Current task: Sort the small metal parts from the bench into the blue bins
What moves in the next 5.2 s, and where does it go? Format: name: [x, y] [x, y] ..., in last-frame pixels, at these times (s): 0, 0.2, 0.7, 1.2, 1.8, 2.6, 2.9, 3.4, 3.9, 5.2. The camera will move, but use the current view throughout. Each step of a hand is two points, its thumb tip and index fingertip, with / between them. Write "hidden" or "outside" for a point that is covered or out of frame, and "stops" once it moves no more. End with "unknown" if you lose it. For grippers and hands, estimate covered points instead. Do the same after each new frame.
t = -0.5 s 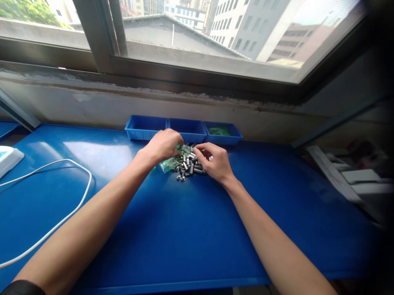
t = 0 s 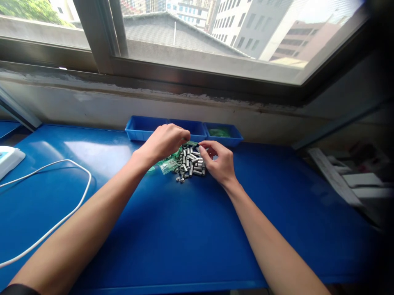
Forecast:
small green plastic bag: [191, 145] [195, 141] [203, 145] [219, 132] [219, 132] hidden hidden hidden hidden hidden
small green plastic bag: hidden hidden hidden [172, 153] [166, 152] [208, 139] [215, 142] [220, 131] stops
small green plastic bag: hidden hidden hidden hidden hidden [188, 150] [204, 156] [204, 156] [204, 154] [207, 145]
small green plastic bag: hidden hidden hidden hidden hidden [179, 162] [181, 162] [188, 159] [185, 157] [183, 164]
right hand: [200, 148]/[199, 145] [201, 147]/[202, 137] [212, 144]/[209, 145] [221, 139]/[224, 141] [173, 159]/[168, 143] [207, 140]/[211, 137] [219, 140]/[221, 141] [224, 139]/[227, 140] [199, 155]/[203, 145] [215, 142]/[214, 141]

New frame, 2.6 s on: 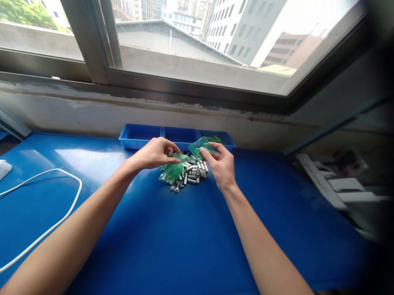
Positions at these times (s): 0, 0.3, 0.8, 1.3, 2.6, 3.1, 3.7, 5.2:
small green plastic bag: [201, 147] [208, 150] [213, 139] [213, 139] [213, 139] hidden hidden hidden
small green plastic bag: [182, 158] [197, 164] [197, 164] [198, 162] [200, 154] [212, 137] [212, 137] hidden
small green plastic bag: [173, 170] [175, 171] [182, 168] [179, 166] [177, 173] [177, 168] [173, 167] [215, 137]
left hand: [180, 161]/[178, 156] [186, 161]/[188, 158] [192, 166]/[192, 164] [189, 159]/[190, 160] [191, 155]/[189, 151] [175, 161]/[186, 160] [177, 160]/[182, 152] [183, 166]/[182, 154]
right hand: [200, 149]/[204, 145] [212, 148]/[214, 149] [217, 147]/[219, 148] [193, 163]/[197, 152] [208, 151]/[207, 149] [208, 148]/[204, 141] [194, 158]/[191, 153] [222, 141]/[220, 137]

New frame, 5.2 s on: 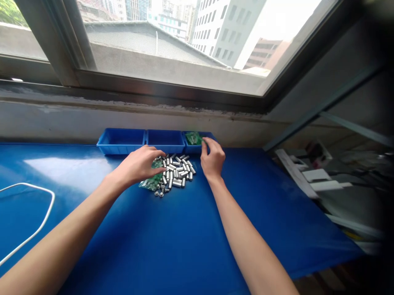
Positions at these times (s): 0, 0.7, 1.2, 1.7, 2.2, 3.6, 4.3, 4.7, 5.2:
small green plastic bag: [156, 170] [154, 173] [175, 159] [177, 158] [194, 139] [194, 139] hidden hidden hidden
small green plastic bag: hidden hidden hidden hidden [159, 169] [176, 150] [193, 139] [195, 138] [196, 140]
left hand: [166, 169]/[165, 156] [168, 160]/[168, 154] [173, 150]/[169, 141] [175, 157]/[173, 149] [172, 165]/[176, 161] [173, 152]/[174, 142] [171, 165]/[173, 163] [170, 165]/[172, 163] [161, 172]/[162, 167]
right hand: [204, 141]/[202, 137] [193, 150]/[193, 137] [177, 160]/[175, 155] [179, 158]/[176, 155] [196, 148]/[202, 136] [181, 151]/[180, 148] [192, 151]/[194, 139] [188, 150]/[190, 140] [183, 154]/[180, 143]

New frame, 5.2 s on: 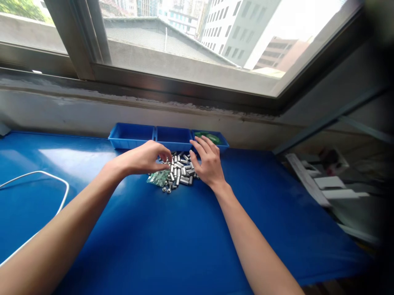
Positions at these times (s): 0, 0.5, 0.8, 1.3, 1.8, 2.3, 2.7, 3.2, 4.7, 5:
small green plastic bag: [158, 177] [160, 175] [165, 172] [179, 157] [184, 155] [204, 137] stops
small metal nut: hidden hidden hidden [147, 177] [147, 177] hidden hidden hidden [156, 162] [156, 162]
left hand: [171, 168]/[171, 164] [161, 182]/[164, 168] [166, 178]/[171, 165] [182, 156]/[182, 150] [186, 153]/[179, 149] [180, 157]/[178, 158] [174, 153]/[173, 155] [158, 163]/[156, 157] [158, 166]/[157, 149] [157, 163]/[155, 155]
right hand: [192, 152]/[190, 141] [182, 160]/[177, 151] [183, 160]/[177, 151] [187, 153]/[183, 154] [187, 160]/[188, 154] [212, 140]/[210, 135] [199, 148]/[201, 136] [188, 156]/[183, 151] [174, 156]/[171, 155] [170, 162]/[167, 160]

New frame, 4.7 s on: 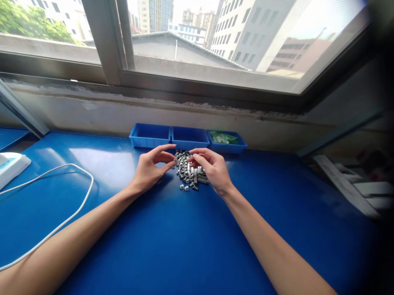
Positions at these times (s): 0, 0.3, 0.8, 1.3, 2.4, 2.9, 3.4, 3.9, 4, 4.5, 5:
small metal nut: [175, 160] [175, 160] [156, 133] [163, 137] hidden hidden hidden hidden hidden hidden hidden
small metal nut: hidden hidden [171, 166] [171, 166] [172, 161] [158, 130] hidden hidden hidden hidden hidden
left hand: [178, 164]/[176, 147] [176, 161]/[174, 153] [159, 134]/[159, 134] [170, 163]/[172, 159] [168, 166]/[170, 166] [160, 134]/[162, 132] [172, 159]/[178, 160] [171, 163]/[176, 166] [171, 162]/[178, 163] [179, 166]/[179, 166] [175, 165]/[175, 165]
right hand: [194, 154]/[190, 154] [189, 160]/[185, 159] [189, 165]/[184, 163] stops

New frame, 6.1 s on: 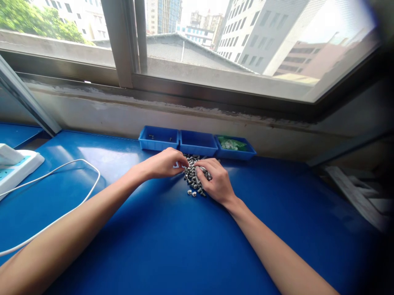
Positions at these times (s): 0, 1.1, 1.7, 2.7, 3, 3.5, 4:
small metal nut: hidden hidden hidden [187, 167] [187, 172] [188, 170] [192, 160]
left hand: [183, 169]/[189, 170] [181, 171]/[183, 174] [186, 171]/[184, 171] [185, 168]/[189, 168] [183, 175]/[190, 176] [184, 175]/[186, 178] [196, 163]/[193, 164]

